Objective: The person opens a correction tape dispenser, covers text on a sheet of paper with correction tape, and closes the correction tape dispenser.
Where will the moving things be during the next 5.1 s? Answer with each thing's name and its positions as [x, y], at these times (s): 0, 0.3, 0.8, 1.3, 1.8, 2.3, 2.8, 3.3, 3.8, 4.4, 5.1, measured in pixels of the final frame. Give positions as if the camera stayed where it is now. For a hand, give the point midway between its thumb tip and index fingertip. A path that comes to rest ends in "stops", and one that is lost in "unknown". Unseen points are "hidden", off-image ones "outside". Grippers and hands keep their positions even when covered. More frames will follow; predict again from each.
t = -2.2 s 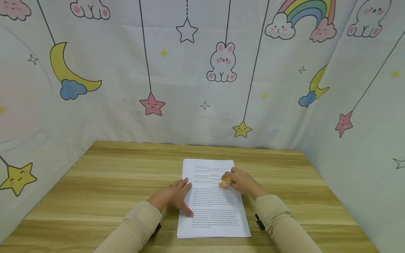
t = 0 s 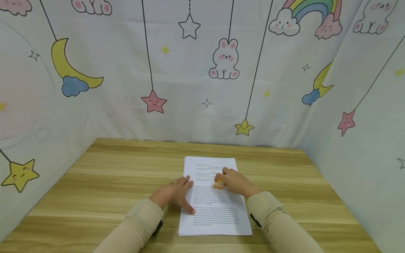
orange correction tape dispenser: [219, 184] [219, 184] [224, 184] [233, 184] [240, 185] [245, 183] [224, 182] [208, 183] [202, 184] [203, 181] [201, 184]
right hand: [215, 182] [216, 182] [221, 182] [229, 182] [235, 182] [241, 180] [221, 180] [205, 180] [199, 180] stops

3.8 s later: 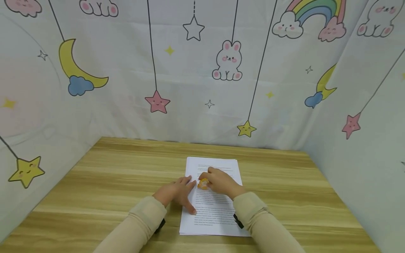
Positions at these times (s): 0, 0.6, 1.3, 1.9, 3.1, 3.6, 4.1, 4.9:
orange correction tape dispenser: [204, 184] [205, 182] [202, 184] [203, 185] [216, 186] [219, 187] [223, 187] [232, 185]
right hand: [200, 180] [201, 179] [199, 181] [199, 183] [211, 184] [216, 184] [219, 183] [229, 182]

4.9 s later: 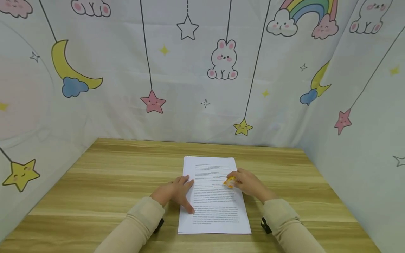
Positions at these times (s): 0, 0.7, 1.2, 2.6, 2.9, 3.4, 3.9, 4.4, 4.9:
orange correction tape dispenser: [230, 183] [222, 186] [220, 186] [238, 188] [241, 187] [246, 186] [235, 184] [216, 188] [202, 189]
right hand: [226, 181] [217, 183] [215, 184] [233, 185] [236, 185] [240, 184] [231, 182] [212, 185] [199, 185]

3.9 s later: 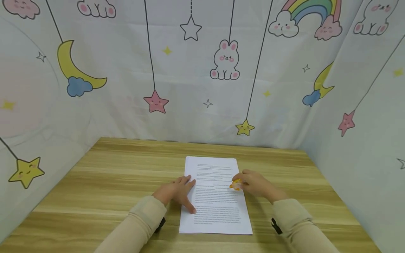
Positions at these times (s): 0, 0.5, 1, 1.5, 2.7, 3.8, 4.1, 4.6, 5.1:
orange correction tape dispenser: [236, 185] [217, 189] [203, 189] [201, 189] [207, 189] [220, 191] [224, 185] [230, 189] [230, 191]
right hand: [233, 182] [213, 185] [200, 185] [198, 187] [204, 187] [217, 188] [221, 183] [227, 186] [226, 188]

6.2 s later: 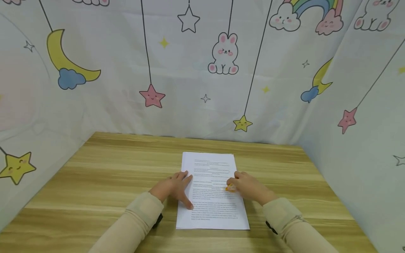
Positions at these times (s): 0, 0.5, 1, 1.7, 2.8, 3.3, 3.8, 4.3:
orange correction tape dispenser: [232, 188] [241, 188] [242, 185] [221, 184] [200, 188] [199, 189] [200, 189] [204, 190]
right hand: [227, 185] [234, 186] [237, 183] [217, 182] [196, 185] [195, 187] [197, 187] [200, 187]

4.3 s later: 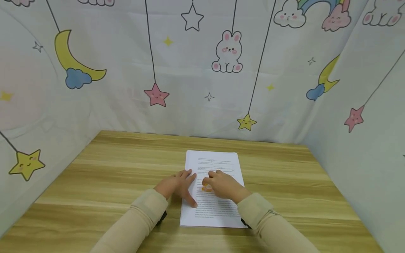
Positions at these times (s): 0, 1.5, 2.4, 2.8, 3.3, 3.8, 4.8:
orange correction tape dispenser: [208, 188] [226, 185] [230, 189] [230, 189] [237, 189] [242, 189] [227, 185]
right hand: [203, 185] [223, 183] [226, 185] [225, 186] [232, 188] [237, 187] [223, 183]

